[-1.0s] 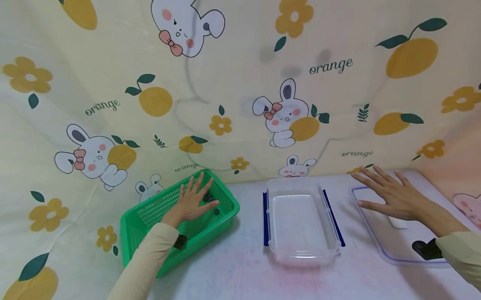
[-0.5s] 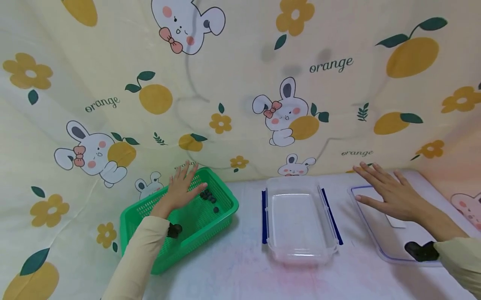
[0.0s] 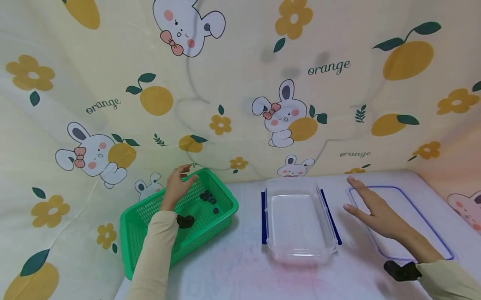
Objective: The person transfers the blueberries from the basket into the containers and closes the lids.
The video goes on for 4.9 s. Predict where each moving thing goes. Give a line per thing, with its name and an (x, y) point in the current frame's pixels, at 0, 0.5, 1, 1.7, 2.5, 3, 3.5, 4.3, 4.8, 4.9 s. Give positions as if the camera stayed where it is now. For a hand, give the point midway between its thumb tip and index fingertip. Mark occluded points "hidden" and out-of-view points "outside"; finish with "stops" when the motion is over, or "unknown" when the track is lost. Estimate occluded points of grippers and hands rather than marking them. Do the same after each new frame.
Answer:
blueberry: (216, 210) (216, 210) (216, 210) (216, 210) (215, 213) hidden hidden (205, 191) (216, 180) (220, 179)
left hand: (198, 170) (203, 177) (211, 195) (218, 209) (219, 212) (218, 211) (218, 209) (209, 188) (220, 179) (224, 178)
right hand: (350, 193) (335, 217) (331, 225) (329, 226) (327, 228) stops

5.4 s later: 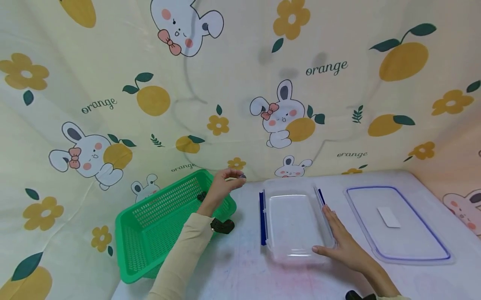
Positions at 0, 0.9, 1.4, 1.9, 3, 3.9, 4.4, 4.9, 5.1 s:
blueberry: (243, 177) (291, 175) (301, 188) (305, 203) stops
left hand: (249, 178) (296, 175) (306, 187) (310, 203) (306, 189) (279, 164) (242, 161) (210, 171) (206, 176)

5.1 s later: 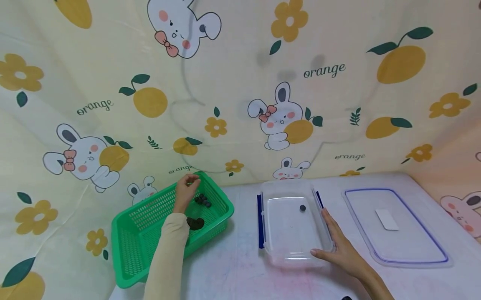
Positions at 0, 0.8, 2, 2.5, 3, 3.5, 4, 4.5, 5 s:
blueberry: hidden hidden hidden (205, 200) (198, 187) (205, 179) (221, 168) (256, 171) (284, 180)
left hand: (204, 178) (209, 200) (214, 208) (209, 199) (202, 185) (210, 177) (227, 168) (260, 171) (289, 180)
right hand: (322, 229) (322, 230) (323, 230) (323, 230) (322, 229) (320, 228) (314, 223) (311, 222) unknown

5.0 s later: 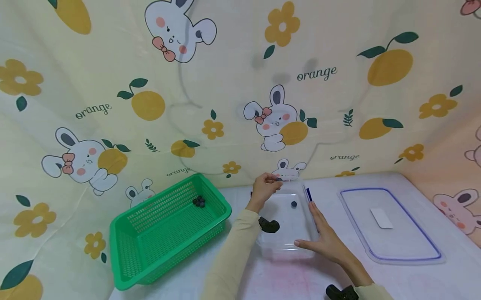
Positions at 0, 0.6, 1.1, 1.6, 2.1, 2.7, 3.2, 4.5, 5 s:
blueberry: (280, 180) (285, 193) (288, 205) stops
left hand: (285, 180) (290, 193) (291, 206) (289, 205) (290, 196) (286, 176) (263, 162) (201, 194) (205, 202)

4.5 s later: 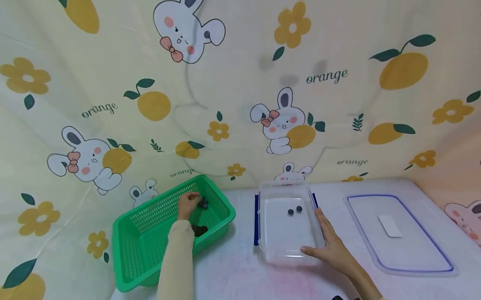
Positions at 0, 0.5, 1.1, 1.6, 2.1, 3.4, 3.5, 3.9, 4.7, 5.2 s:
blueberry: hidden hidden hidden hidden (207, 204) (233, 176) (241, 178) (265, 179) (285, 185) (290, 198)
left hand: (205, 196) (208, 204) (210, 206) (212, 209) (211, 206) (237, 177) (245, 179) (270, 178) (290, 184) (294, 198)

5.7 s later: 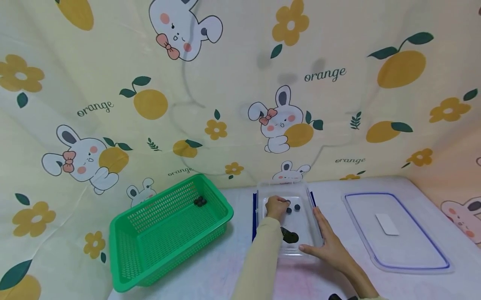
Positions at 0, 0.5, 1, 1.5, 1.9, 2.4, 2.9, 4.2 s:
blueberry: (289, 203) (299, 198) stops
left hand: (292, 203) (291, 203) (290, 191) (289, 179) (271, 169) (225, 163) (202, 175) (205, 204)

